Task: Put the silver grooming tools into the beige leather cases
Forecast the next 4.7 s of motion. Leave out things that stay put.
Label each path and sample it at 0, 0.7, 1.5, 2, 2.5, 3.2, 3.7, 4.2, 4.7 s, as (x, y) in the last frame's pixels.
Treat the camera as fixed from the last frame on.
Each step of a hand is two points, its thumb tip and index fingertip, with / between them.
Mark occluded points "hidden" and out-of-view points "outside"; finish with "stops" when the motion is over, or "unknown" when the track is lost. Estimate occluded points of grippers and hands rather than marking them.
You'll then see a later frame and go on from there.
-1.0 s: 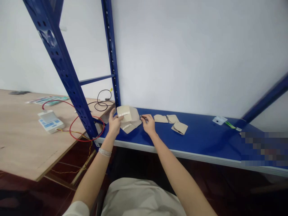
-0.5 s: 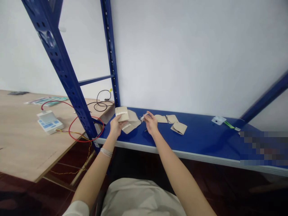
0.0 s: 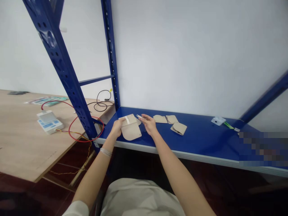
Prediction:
silver nail clipper: (140, 117) (137, 125) (135, 125) (135, 125) (134, 124) (132, 124) (132, 124) hidden hidden
left hand: (126, 119)/(126, 119) (134, 124)/(132, 121) (133, 125)/(132, 123) (133, 124)/(132, 122) (130, 123)/(130, 122) (130, 123)/(130, 123) (130, 121)/(130, 122) (134, 126)/(131, 122) (135, 126)/(131, 122)
right hand: (141, 119)/(142, 115) (138, 125)/(135, 124) (137, 126)/(133, 124) (137, 126)/(133, 125) (137, 125)/(136, 123) (142, 122)/(140, 121) (147, 124)/(147, 124) (148, 123)/(145, 122) (142, 120)/(142, 117)

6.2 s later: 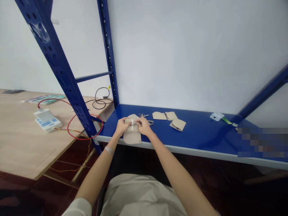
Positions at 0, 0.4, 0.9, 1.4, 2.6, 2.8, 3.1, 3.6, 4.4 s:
small silver grooming tool: hidden hidden hidden hidden hidden hidden (145, 119) (146, 120) (135, 123)
right hand: (138, 123)/(135, 122) (137, 123)/(135, 122) (137, 123)/(134, 123) (136, 124)/(133, 123) (134, 123)/(133, 123) (133, 124)/(131, 123) (146, 120)/(145, 119) (147, 121)/(146, 122) (138, 123)/(136, 123)

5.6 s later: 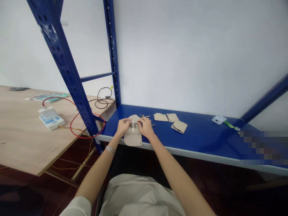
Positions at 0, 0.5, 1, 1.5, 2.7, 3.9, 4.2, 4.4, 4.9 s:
beige leather case: (133, 134) (132, 135) (133, 135) (133, 135) (136, 129) stops
flat silver nail file: hidden hidden (148, 123) (149, 124) (146, 122) (139, 120) (139, 122) (139, 122) (139, 119)
left hand: (131, 122)/(132, 121) (132, 122)/(133, 121) (132, 121)/(132, 121) (137, 131)/(135, 120) (135, 124)/(132, 119) stops
right hand: (138, 122)/(137, 122) (136, 124)/(135, 125) (152, 125)/(149, 120) (153, 127)/(151, 125) (148, 123)/(147, 123) (139, 121)/(142, 114) (139, 122)/(142, 117) (138, 122)/(140, 120) (141, 120)/(140, 118)

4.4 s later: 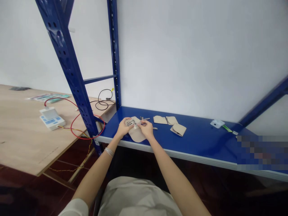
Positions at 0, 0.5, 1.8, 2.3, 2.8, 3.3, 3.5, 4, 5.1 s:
right hand: (138, 124)/(140, 122) (141, 122)/(140, 120) (140, 122)/(140, 121) (141, 123)/(143, 120) (140, 124)/(143, 121) (140, 124)/(144, 122) (140, 124)/(145, 123) (138, 125)/(138, 125) (145, 131)/(142, 126)

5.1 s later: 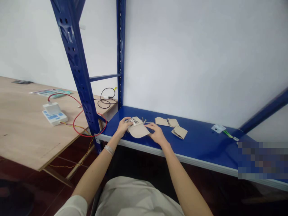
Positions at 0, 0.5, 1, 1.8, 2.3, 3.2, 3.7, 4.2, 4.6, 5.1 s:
beige leather case: (137, 128) (136, 128) (135, 130) (134, 133) (134, 133) (135, 133) (137, 131) (136, 126) (136, 125) (140, 125)
left hand: (134, 123)/(131, 118) (135, 120)/(135, 122) (135, 126)/(135, 125) (138, 126)/(137, 126) (137, 127)/(137, 126) (138, 126)/(137, 127) (139, 126)/(137, 126) (134, 122)/(133, 122) (135, 121)/(133, 121) (137, 122)/(135, 123)
right hand: (146, 131)/(144, 127) (142, 125)/(142, 126) (139, 126)/(139, 125) (138, 126)/(138, 126) (139, 126)/(138, 127) (139, 126)/(139, 127) (142, 124)/(143, 123) (135, 133)/(139, 120) (137, 129)/(142, 119) (140, 127)/(141, 124)

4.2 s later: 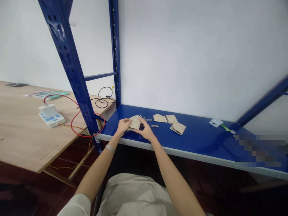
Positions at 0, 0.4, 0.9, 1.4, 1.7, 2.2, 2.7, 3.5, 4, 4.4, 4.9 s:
beige leather case: (135, 124) (134, 123) (138, 122) (168, 118) (165, 124) (165, 126) (167, 125) (167, 128) (163, 128) stops
beige leather case: (178, 128) (178, 128) (178, 128) (178, 128) (177, 128) (177, 128) hidden hidden (171, 131) stops
left hand: (133, 120)/(132, 120) (134, 119)/(132, 119) (135, 120)/(134, 121) (137, 121)/(135, 123) stops
right hand: (134, 131)/(137, 118) (135, 127)/(141, 116) (138, 125)/(140, 122) (168, 121)/(169, 118) (168, 124)/(171, 121) (181, 128)/(180, 126) (173, 122)/(172, 122) (172, 126)/(168, 125) (154, 120)/(159, 118) (159, 123)/(156, 115) (157, 120)/(155, 115)

